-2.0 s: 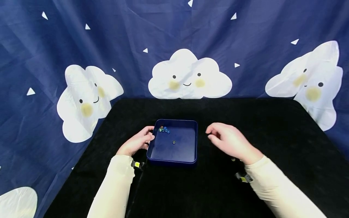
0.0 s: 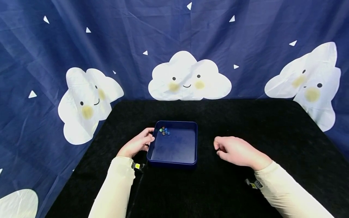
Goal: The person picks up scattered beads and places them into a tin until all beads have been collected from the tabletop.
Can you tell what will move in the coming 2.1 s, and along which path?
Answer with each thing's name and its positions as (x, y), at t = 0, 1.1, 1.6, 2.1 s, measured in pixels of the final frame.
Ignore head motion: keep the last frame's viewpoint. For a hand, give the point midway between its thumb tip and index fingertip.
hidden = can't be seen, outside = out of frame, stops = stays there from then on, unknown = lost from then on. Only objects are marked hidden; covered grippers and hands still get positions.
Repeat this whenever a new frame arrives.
right hand: (218, 152) (188, 146) (190, 143) (202, 152)

